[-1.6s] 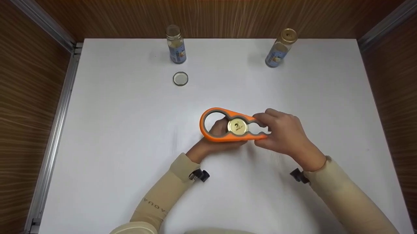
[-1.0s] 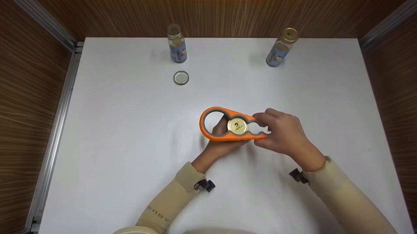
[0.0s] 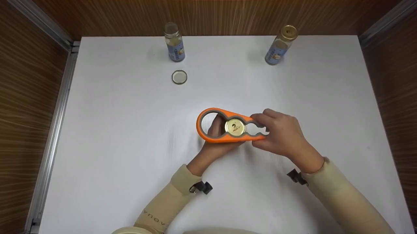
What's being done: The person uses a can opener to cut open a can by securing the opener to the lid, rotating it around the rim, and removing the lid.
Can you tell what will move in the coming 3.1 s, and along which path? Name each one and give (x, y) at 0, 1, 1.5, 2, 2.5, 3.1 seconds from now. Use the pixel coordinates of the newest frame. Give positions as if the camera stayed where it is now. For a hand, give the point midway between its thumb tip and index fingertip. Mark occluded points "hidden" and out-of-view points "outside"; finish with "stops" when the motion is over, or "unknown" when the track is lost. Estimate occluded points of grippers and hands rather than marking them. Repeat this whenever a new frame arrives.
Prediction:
orange jar opener: (229, 126) (243, 123) (253, 125) (253, 125) (254, 126) (256, 123)
glass jar with yellow contents: (227, 131) (228, 131) (224, 120) (222, 102) (219, 88) (219, 70)
gold metal jar lid: (235, 127) (249, 124) (258, 127) (258, 128) (259, 128) (261, 126)
right hand: (259, 128) (272, 126) (281, 130) (281, 131) (281, 131) (284, 129)

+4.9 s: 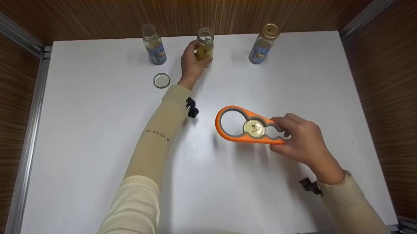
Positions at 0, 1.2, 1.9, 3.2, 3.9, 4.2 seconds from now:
orange jar opener: hidden (249, 128) (239, 134) (234, 141) (240, 137) (241, 135)
gold metal jar lid: hidden (255, 131) (245, 136) (239, 142) (220, 120) (217, 103)

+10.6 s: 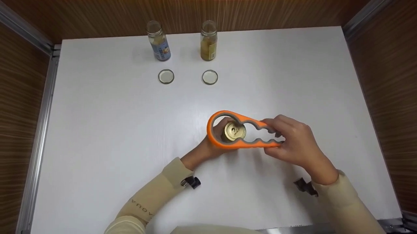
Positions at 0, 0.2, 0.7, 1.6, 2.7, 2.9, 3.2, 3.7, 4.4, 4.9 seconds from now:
orange jar opener: (241, 131) (239, 132) (231, 133) (229, 135) stops
left hand: (258, 131) (254, 131) (254, 136) (252, 135) (250, 136) unknown
right hand: (268, 133) (266, 133) (260, 132) (257, 134) stops

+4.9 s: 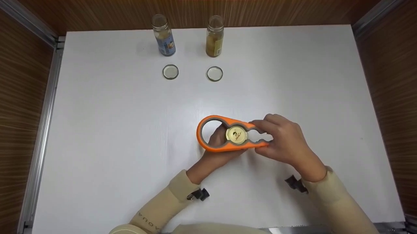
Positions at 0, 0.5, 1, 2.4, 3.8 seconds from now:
orange jar opener: (231, 134) (230, 134) (236, 134) (245, 134) hidden
glass jar with blue label: (233, 137) (232, 137) (229, 137) (243, 107) hidden
gold metal jar lid: (237, 135) (236, 135) (242, 134) (251, 134) hidden
left hand: (253, 132) (253, 135) (247, 135) (251, 108) unknown
right hand: (260, 133) (261, 133) (265, 133) (274, 134) unknown

